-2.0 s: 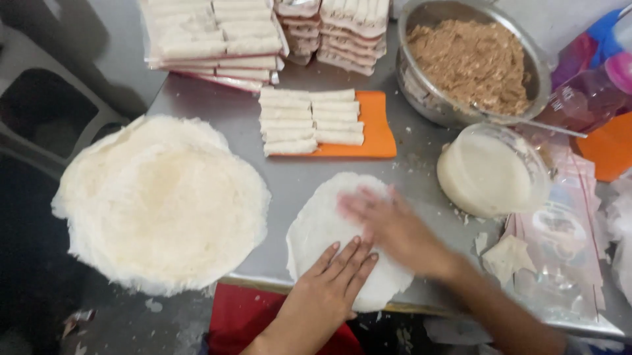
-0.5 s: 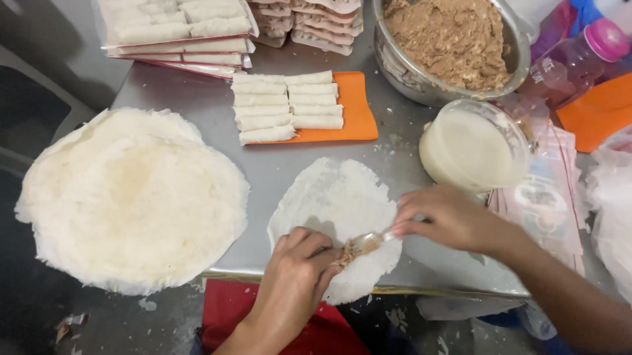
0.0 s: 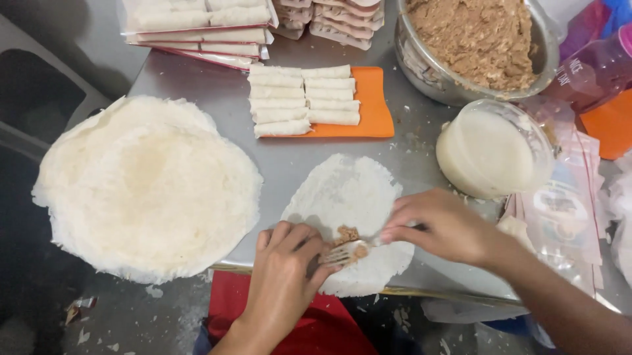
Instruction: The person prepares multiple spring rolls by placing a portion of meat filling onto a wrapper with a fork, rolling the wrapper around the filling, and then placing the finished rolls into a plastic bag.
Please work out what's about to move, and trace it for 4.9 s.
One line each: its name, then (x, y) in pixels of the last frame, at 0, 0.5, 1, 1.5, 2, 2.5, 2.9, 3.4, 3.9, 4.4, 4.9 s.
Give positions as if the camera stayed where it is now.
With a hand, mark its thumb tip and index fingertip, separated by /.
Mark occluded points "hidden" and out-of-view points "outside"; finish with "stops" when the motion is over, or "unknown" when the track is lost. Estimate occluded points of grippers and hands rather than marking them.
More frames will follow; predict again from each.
spring roll wrapper: (348, 219) (352, 216) (356, 207) (343, 204) (341, 209) (334, 198) (334, 195) (334, 185) (333, 172) (332, 155) (332, 173)
metal fork: (370, 243) (376, 224) (488, 74) (539, 85) stops
left hand: (337, 269)/(327, 253) (352, 278)/(348, 221) (320, 231)/(327, 224) (315, 246)/(319, 243) (295, 249)/(299, 229) (320, 250)/(336, 222) (319, 211)/(326, 208) (315, 191)/(322, 185) (307, 168)/(313, 158) (307, 146)/(314, 141) (341, 164)/(341, 148)
right hand: (390, 236)/(386, 241) (383, 226)/(386, 226) (510, 74)/(485, 88) (351, 244)/(344, 239) (383, 245)/(373, 223) (342, 238)/(334, 222) (336, 212)/(338, 214) (339, 180)/(335, 184) (337, 161)/(336, 166) (340, 145)/(339, 146) (349, 167)/(340, 154)

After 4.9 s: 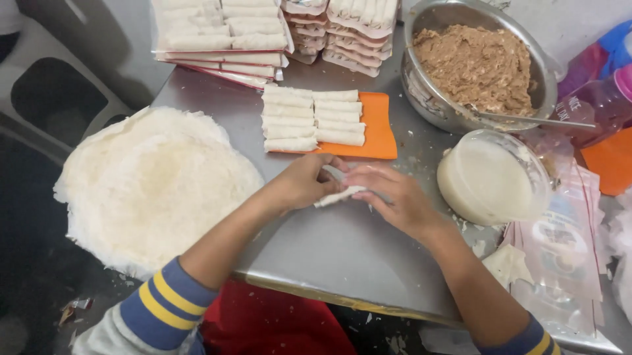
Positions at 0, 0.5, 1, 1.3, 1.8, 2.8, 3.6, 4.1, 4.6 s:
spring roll wrapper: (338, 196) (343, 155) (347, 199) (343, 204) (343, 204) (343, 204) (343, 204) hidden hidden
orange plastic tray: (338, 125) (338, 131) (344, 173) (336, 175) (336, 175) (336, 175) (336, 175) (338, 171) (361, 247)
batch of spring rolls: (313, 118) (324, 126) (323, 169) (314, 169) (314, 169) (314, 169) (314, 169) (315, 168) (357, 234)
printed plastic bag: (553, 251) (553, 251) (559, 244) (561, 242) (501, 246) (316, 260) (278, 268) (136, 116) (270, 151)
left hand: (346, 188)/(347, 173) (330, 112)/(331, 103) (329, 156)/(332, 130) (338, 170)/(332, 118) (378, 300)/(370, 246) (254, 257)/(260, 286) (290, 316)/(289, 307) (168, 155)/(186, 136) (244, 175)/(259, 157)
right hand: (354, 191)/(346, 178) (356, 153)/(359, 150) (541, 207)/(539, 197) (548, 284)/(567, 260) unknown

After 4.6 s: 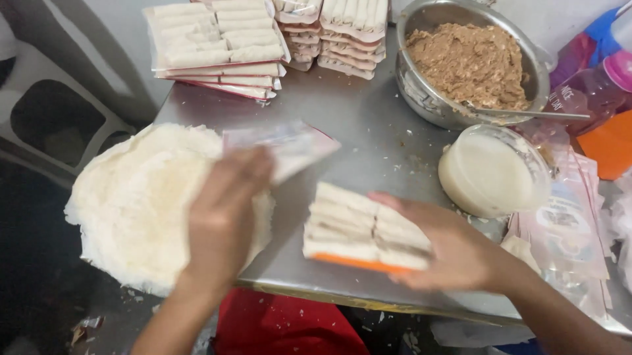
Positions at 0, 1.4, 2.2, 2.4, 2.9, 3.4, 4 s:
orange plastic tray: (373, 242) (408, 248) (402, 234) stops
batch of spring rolls: (368, 230) (386, 232) (380, 219) stops
printed plastic bag: (279, 153) (334, 178) (353, 184) (353, 184) (350, 184) stops
left hand: (253, 178)/(267, 160) (358, 250)/(355, 222) (368, 238)/(357, 208) stops
right hand: (394, 279)/(369, 193) (384, 277)/(408, 208) (372, 259)/(395, 206) (374, 254)/(394, 206) (372, 257)/(393, 206) (373, 261)/(392, 206) (375, 262)/(391, 206)

